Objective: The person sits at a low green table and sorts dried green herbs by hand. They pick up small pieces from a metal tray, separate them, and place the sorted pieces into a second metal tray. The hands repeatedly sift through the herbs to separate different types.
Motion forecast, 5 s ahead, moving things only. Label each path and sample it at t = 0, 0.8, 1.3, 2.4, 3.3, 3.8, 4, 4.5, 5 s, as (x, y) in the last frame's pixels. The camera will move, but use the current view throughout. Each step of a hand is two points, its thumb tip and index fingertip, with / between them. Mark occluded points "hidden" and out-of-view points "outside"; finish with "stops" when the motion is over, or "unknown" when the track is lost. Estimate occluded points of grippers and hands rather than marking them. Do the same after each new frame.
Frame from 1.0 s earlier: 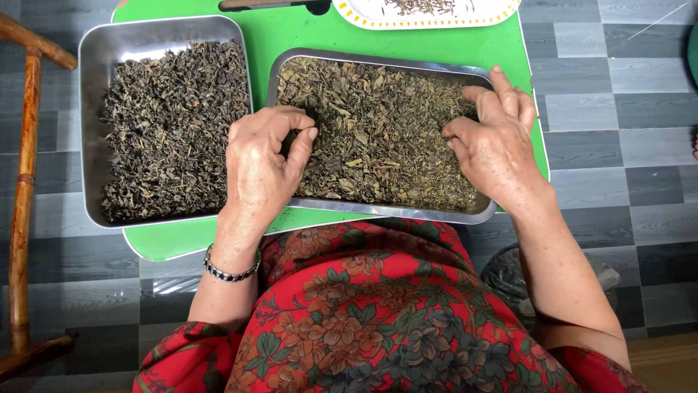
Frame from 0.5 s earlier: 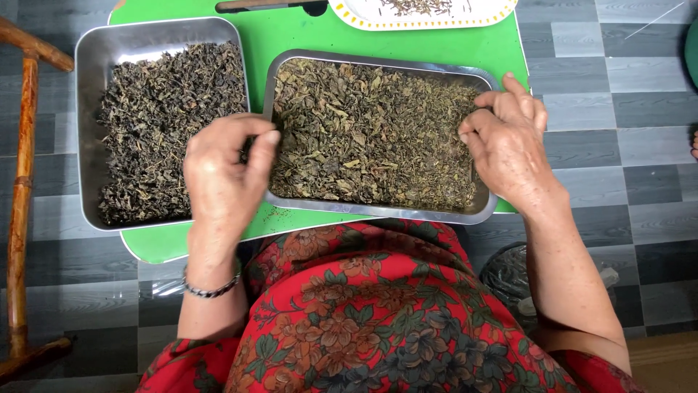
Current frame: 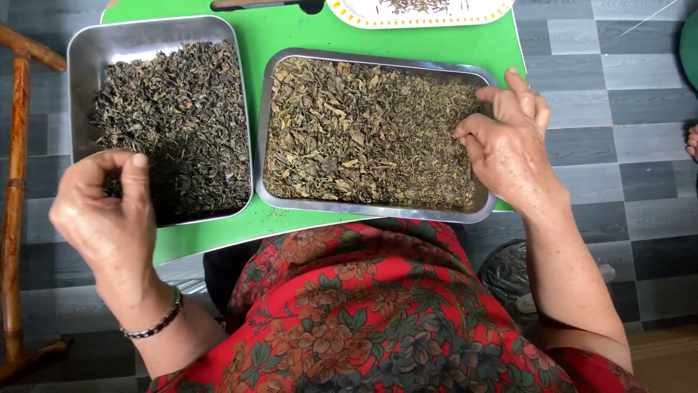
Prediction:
left hand: (135, 153)/(126, 158) (134, 165)/(120, 159) (192, 153)/(178, 142) (401, 173)/(404, 156) (425, 156)/(423, 153) (397, 151)/(402, 163) (377, 142)/(390, 157) (375, 129)/(388, 141) (436, 138)/(439, 153)
right hand: (470, 136)/(462, 139) (449, 140)/(454, 145) (458, 135)/(456, 137) (423, 159)/(420, 163) (434, 165)/(422, 162) (456, 160)/(452, 149) (474, 152)/(471, 144) (460, 160)/(458, 153) (512, 152)/(490, 139)

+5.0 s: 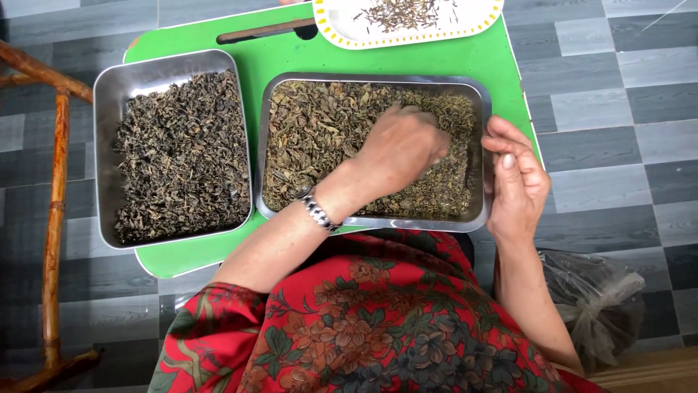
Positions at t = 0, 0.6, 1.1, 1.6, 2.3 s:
left hand: (432, 143)/(436, 159) (443, 134)/(448, 142) (441, 127)/(451, 144) (452, 134)/(453, 144) (457, 146)/(449, 160)

